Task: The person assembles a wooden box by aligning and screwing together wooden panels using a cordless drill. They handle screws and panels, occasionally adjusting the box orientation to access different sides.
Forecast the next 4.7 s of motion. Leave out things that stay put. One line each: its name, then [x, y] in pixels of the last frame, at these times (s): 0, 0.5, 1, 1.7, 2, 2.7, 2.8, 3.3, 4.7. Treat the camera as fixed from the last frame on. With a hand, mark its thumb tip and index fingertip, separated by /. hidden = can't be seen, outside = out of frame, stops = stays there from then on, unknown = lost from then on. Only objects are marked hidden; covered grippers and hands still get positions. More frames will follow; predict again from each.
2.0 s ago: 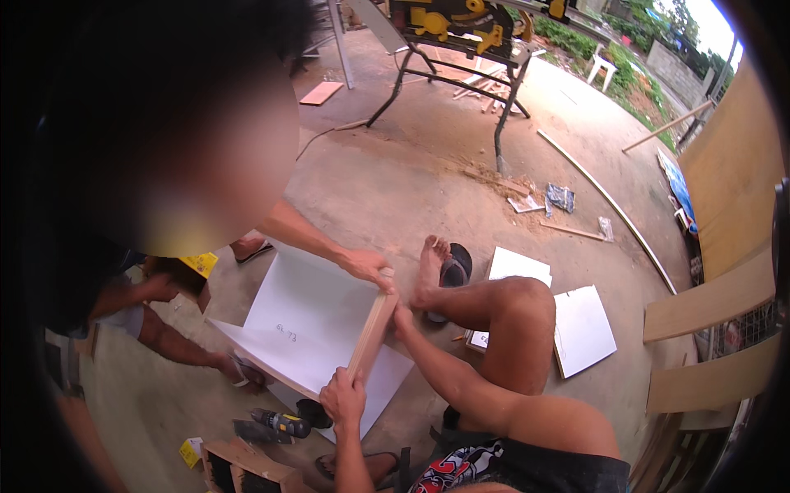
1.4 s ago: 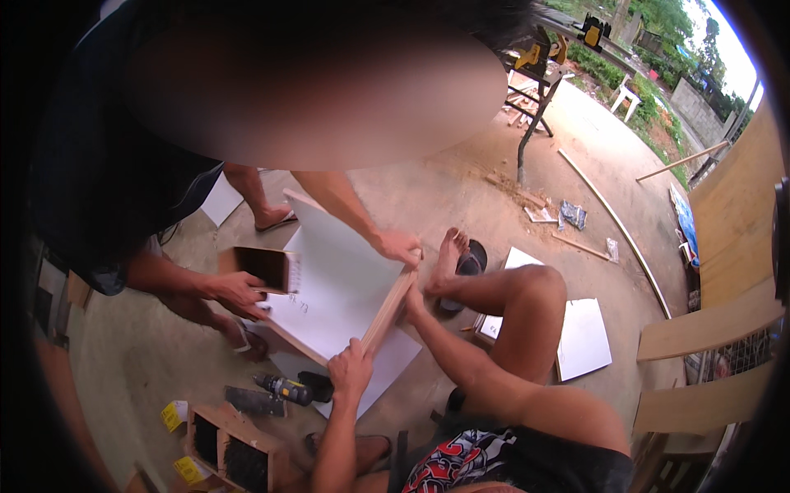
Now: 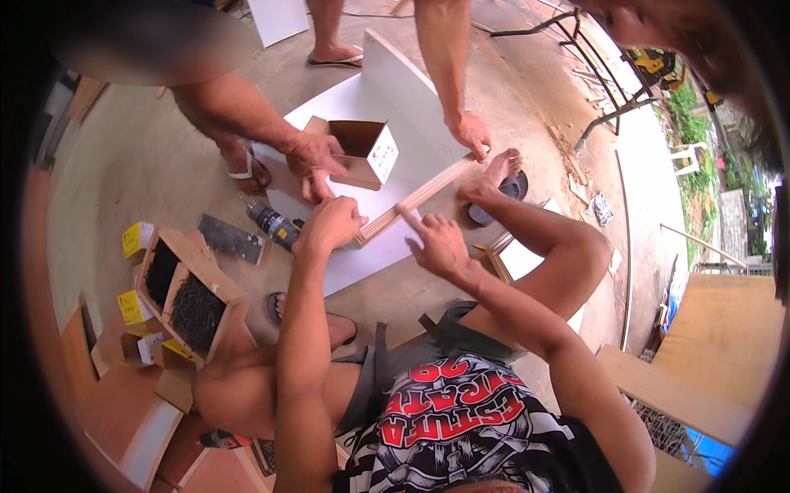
white-lined plywood box: [401, 145] [397, 149] [398, 144] [374, 140] stops
left hand: [364, 220]/[352, 222] [366, 221]/[352, 223] [368, 231]/[357, 226] [370, 239]/[360, 228] [371, 239]/[359, 228] [369, 236]/[359, 226] [368, 236]/[358, 227] [366, 237]/[355, 227] [372, 230]/[359, 222]
right hand: [413, 241]/[402, 204] [468, 192]/[474, 156] [456, 203]/[473, 161] [453, 203]/[476, 162] [452, 201]/[478, 162] [448, 204]/[476, 165] [445, 205]/[473, 166] [442, 204]/[471, 166] [466, 182]/[473, 160]

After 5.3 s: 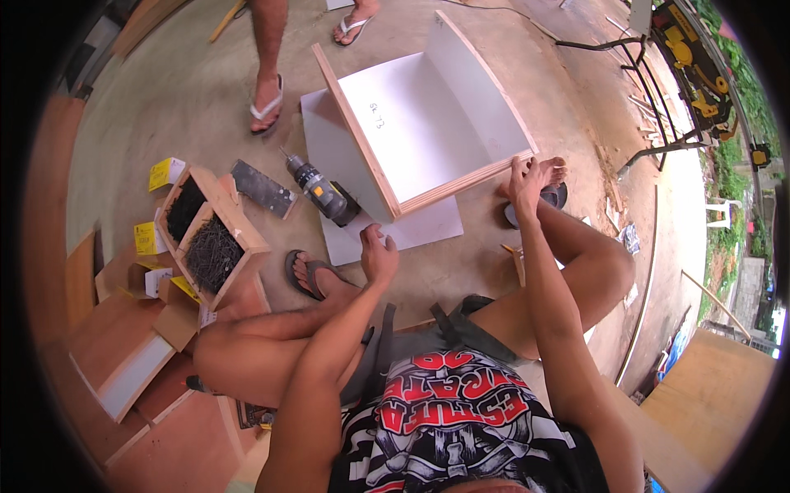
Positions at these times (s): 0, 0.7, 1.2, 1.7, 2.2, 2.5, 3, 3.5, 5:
left hand: [389, 234]/[378, 226] [405, 240]/[389, 228] [386, 206]/[376, 190] [389, 230]/[378, 219] [408, 240]/[395, 222] [402, 236]/[393, 221] [393, 236]/[384, 221] [408, 238]/[393, 225] [425, 233]/[404, 221]
right hand: [516, 159]/[537, 158] [501, 176]/[509, 174] [486, 185]/[490, 183] [489, 175]/[495, 174] [492, 178]/[500, 169] [488, 180]/[497, 170] [478, 182]/[488, 172] [492, 166]/[503, 151] [538, 127]/[552, 114]

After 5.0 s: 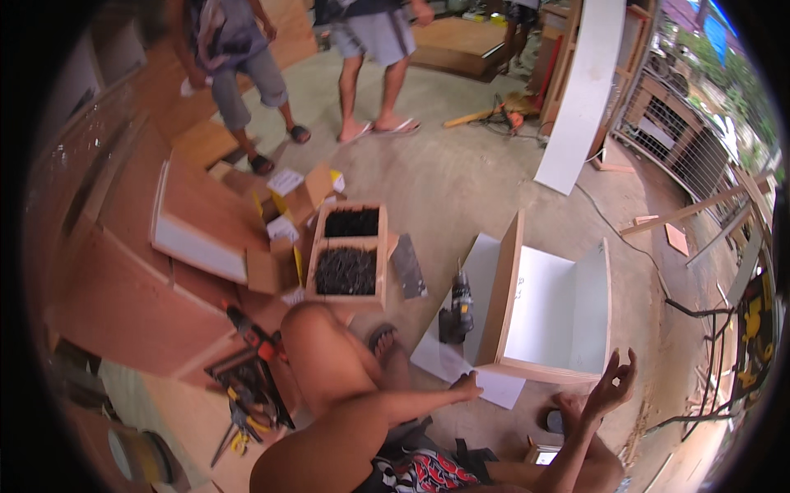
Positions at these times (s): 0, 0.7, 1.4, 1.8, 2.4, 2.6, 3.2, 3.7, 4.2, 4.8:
white-lined plywood box: [543, 308] [543, 308] [539, 306] [535, 308] [528, 310] [536, 311] [585, 338] [579, 280] [567, 272] [570, 302]
left hand: [482, 390]/[474, 372] [479, 405]/[472, 398] [522, 364]/[531, 343] [528, 375]/[525, 363] [513, 364]/[509, 355] [518, 368]/[514, 358] [583, 317]/[558, 308] [612, 221]/[586, 220] [603, 197]/[581, 194] [619, 229]/[611, 225]
right hand: [620, 356]/[633, 351] [631, 360]/[632, 360] [602, 376]/[586, 373] [569, 387]/[555, 379] [583, 373]/[577, 371] [597, 377]/[591, 374] [663, 389]/[648, 394] [639, 375]/[626, 376] [669, 302]/[656, 291] [641, 359]/[639, 349]

